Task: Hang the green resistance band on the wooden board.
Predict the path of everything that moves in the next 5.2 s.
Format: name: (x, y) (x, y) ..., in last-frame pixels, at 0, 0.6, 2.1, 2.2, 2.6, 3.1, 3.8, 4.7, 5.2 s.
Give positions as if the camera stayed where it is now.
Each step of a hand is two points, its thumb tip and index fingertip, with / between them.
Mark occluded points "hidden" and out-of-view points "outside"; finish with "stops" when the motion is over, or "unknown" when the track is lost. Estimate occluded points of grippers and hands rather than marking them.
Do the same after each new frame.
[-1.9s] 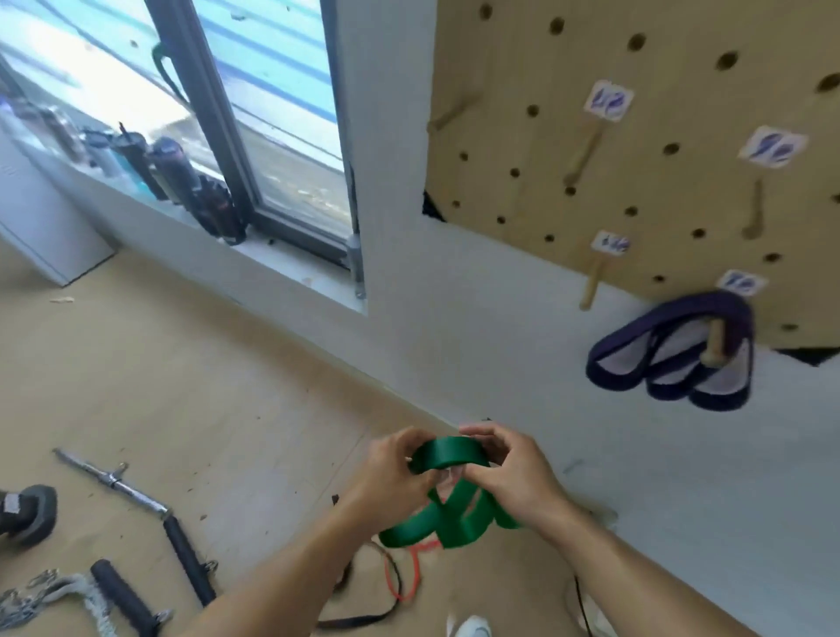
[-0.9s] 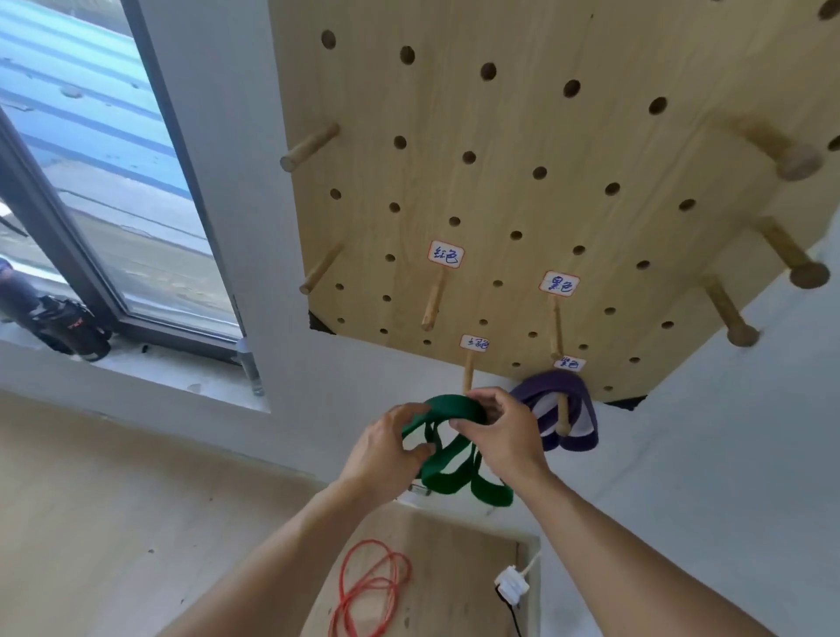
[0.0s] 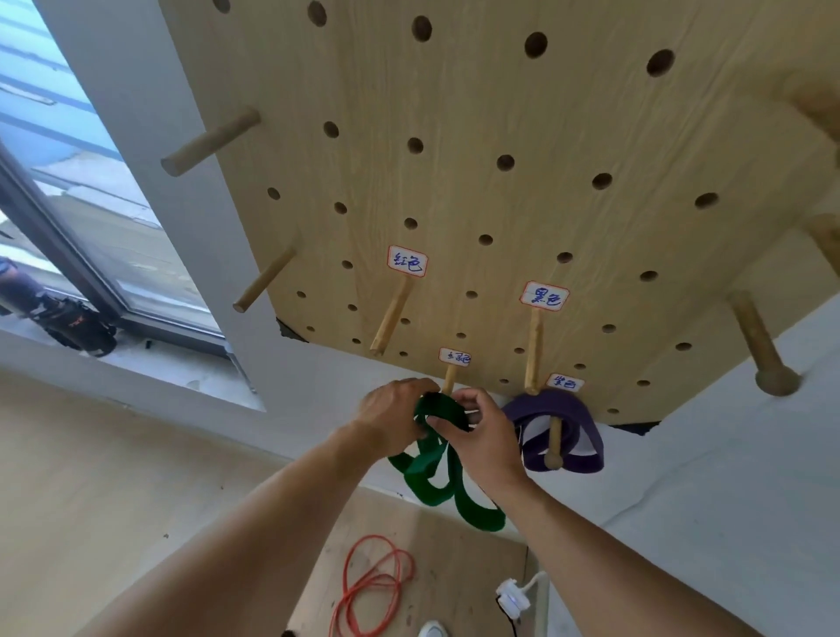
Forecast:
green resistance band: (437, 454) (425, 453) (436, 417) (438, 422) (430, 426) (438, 408) (425, 411) (429, 410) (431, 401)
left hand: (427, 425)/(435, 385) (422, 423)/(433, 395) (431, 399)/(440, 376) (431, 398)/(441, 372) (435, 389)/(452, 365) (425, 390)/(442, 368) (419, 388)/(431, 364) (428, 390)/(427, 372) (328, 513)/(318, 485)
right hand: (427, 418)/(446, 403) (431, 440)/(449, 406) (448, 419)/(453, 395) (452, 421)/(455, 397) (444, 419)/(450, 400) (463, 414)/(462, 394) (452, 405)/(468, 386) (451, 401)/(460, 378) (424, 495)/(441, 460)

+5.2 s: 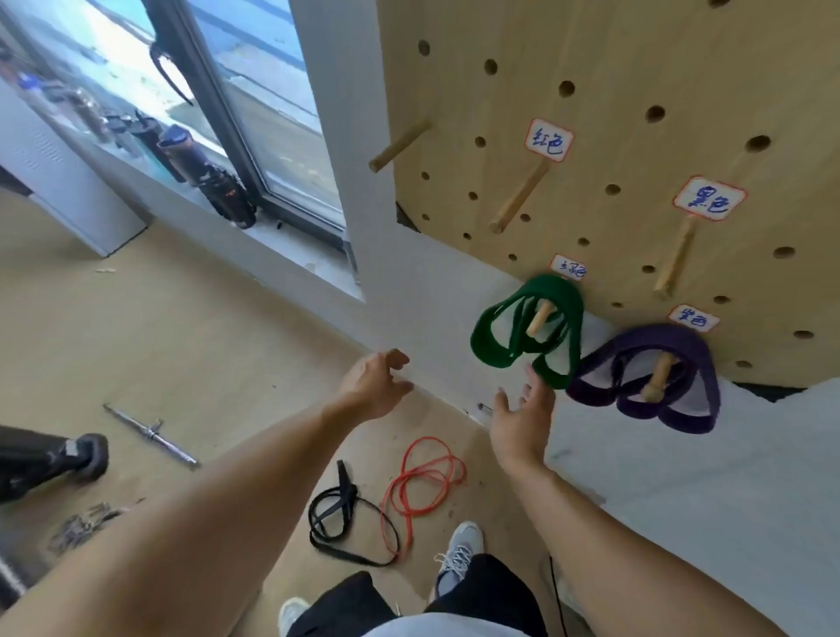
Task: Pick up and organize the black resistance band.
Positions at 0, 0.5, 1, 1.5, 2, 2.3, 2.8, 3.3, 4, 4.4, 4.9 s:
black resistance band: (344, 516) (344, 516) (344, 516) (344, 516) (328, 553) (318, 573) (314, 583) (316, 573) (311, 595) (317, 601) (321, 599)
left hand: (411, 384)/(406, 360) (301, 513)/(298, 497) (313, 547)/(310, 536) (308, 522)/(306, 507) (322, 534)/(318, 513) (302, 551)/(302, 521) (315, 551)/(300, 520) (327, 537)/(319, 532) (312, 532)/(306, 530) (321, 542)/(321, 535) (323, 547)/(319, 533)
right hand: (501, 394)/(523, 369) (350, 526)/(353, 512) (352, 549)/(351, 539) (324, 541)/(323, 509) (336, 551)/(337, 545) (328, 532)/(325, 531) (325, 543)/(318, 537) (321, 536)/(327, 530) (352, 572)/(345, 568) (337, 541)/(331, 506) (328, 541)/(335, 536)

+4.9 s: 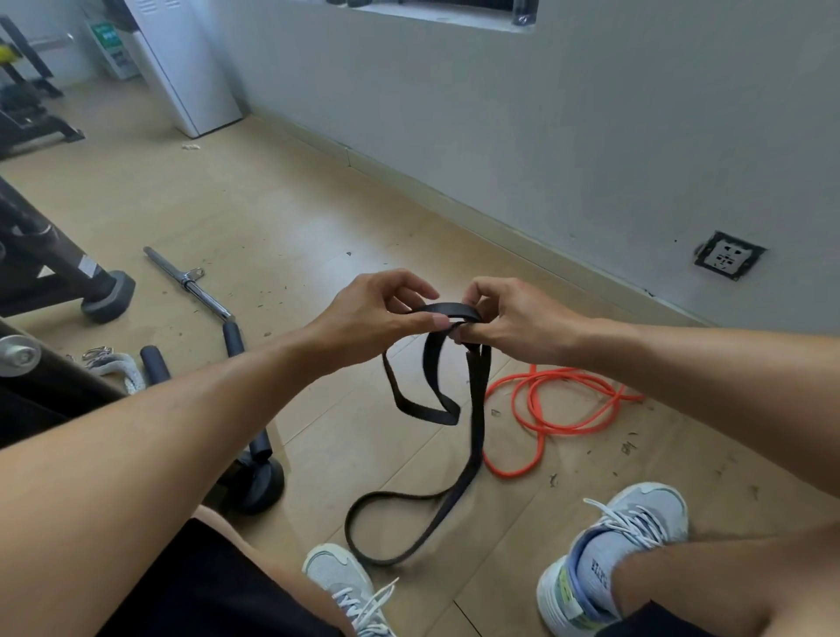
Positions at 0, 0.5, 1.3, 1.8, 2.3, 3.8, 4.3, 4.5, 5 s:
black resistance band: (446, 394) (445, 407) (462, 384) (464, 373) (476, 364) (460, 362) (443, 368) (437, 356) (449, 329)
left hand: (447, 318)/(437, 298) (431, 349)/(436, 310) (451, 293)/(442, 263) (461, 268)/(452, 243) (449, 257)/(439, 228) (473, 304)/(463, 272) (466, 303)/(456, 281) (457, 278)/(445, 261) (429, 273)/(422, 259)
right hand: (450, 331)/(466, 323) (448, 357)/(449, 335) (447, 356)/(455, 340) (452, 339)/(444, 327) (469, 351)/(483, 334) (447, 278)/(448, 252) (461, 323)/(460, 280) (458, 339)/(459, 319) (483, 290)/(475, 262)

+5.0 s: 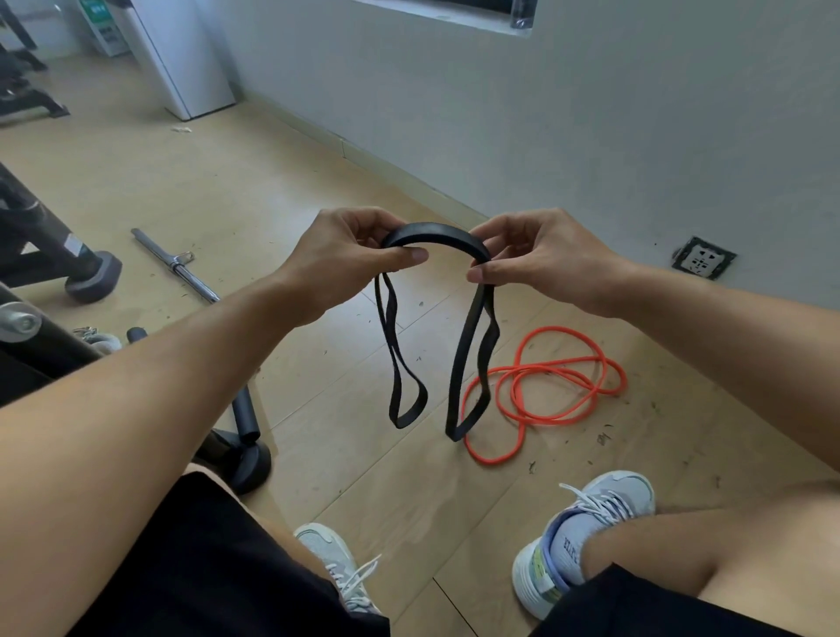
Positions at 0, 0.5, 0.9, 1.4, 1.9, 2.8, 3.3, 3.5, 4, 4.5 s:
black resistance band: (440, 315) (433, 333) (437, 336) (432, 333) (438, 341) (440, 333) (448, 325) (441, 318) (450, 315) (474, 354)
left hand: (423, 259)/(417, 246) (453, 265)/(439, 254) (452, 249)/(449, 240) (453, 250)/(450, 241) (454, 251)/(449, 244) (464, 241)/(455, 236) (480, 226)/(470, 219) (480, 210)/(467, 205) (334, 224)/(344, 242) (438, 339)/(427, 289)
right hand: (473, 277)/(467, 251) (458, 288)/(455, 260) (455, 285)/(450, 257) (452, 289)/(449, 267) (448, 307)/(449, 292) (439, 317)/(441, 296) (406, 339)/(414, 311) (395, 333)/(407, 322) (446, 334)/(446, 318) (457, 339)/(469, 296)

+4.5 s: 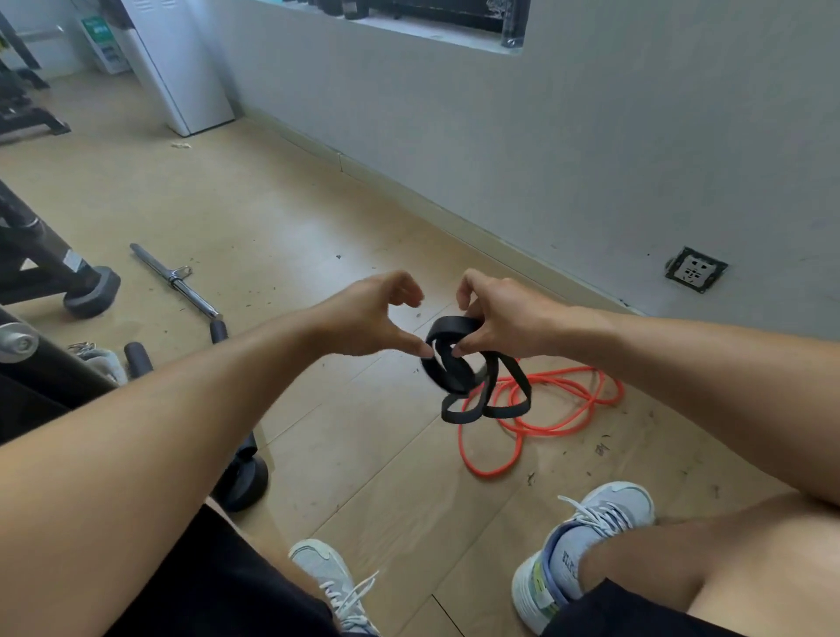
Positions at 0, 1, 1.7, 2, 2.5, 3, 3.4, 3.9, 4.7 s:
black resistance band: (469, 368) (433, 345) (445, 359) (452, 348) (457, 335) (462, 349) (445, 356) (439, 342) (473, 315)
left hand: (433, 354)/(421, 303) (420, 312)/(414, 301) (452, 327)/(440, 316) (446, 293)/(442, 291) (434, 296)/(428, 292) (453, 324)/(442, 303) (451, 317)/(442, 306) (454, 282)/(443, 274) (389, 294)/(386, 291)
right hand: (452, 353)/(464, 310) (457, 332)/(454, 299) (455, 331)/(475, 290) (461, 336)/(460, 304) (462, 321)/(460, 313) (449, 325)/(449, 320) (450, 334)/(451, 326) (404, 349)/(412, 318) (463, 329)/(469, 289)

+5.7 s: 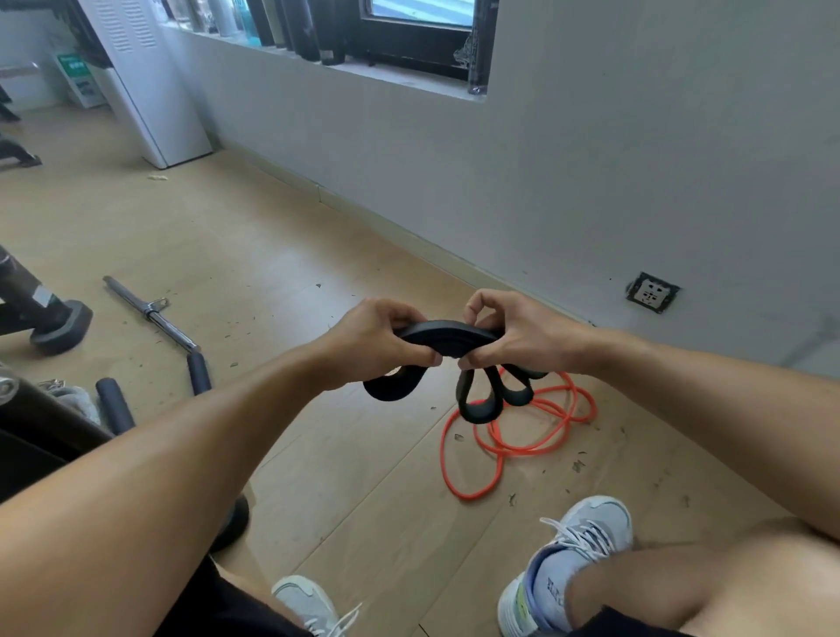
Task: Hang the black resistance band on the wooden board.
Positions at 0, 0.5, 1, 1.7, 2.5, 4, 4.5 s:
black resistance band: (457, 355) (469, 356) outside hidden hidden hidden hidden
left hand: (440, 360)/(437, 343) (460, 369)/(443, 357) outside unknown
right hand: (464, 367)/(469, 332) (474, 364)/(474, 337) outside unknown

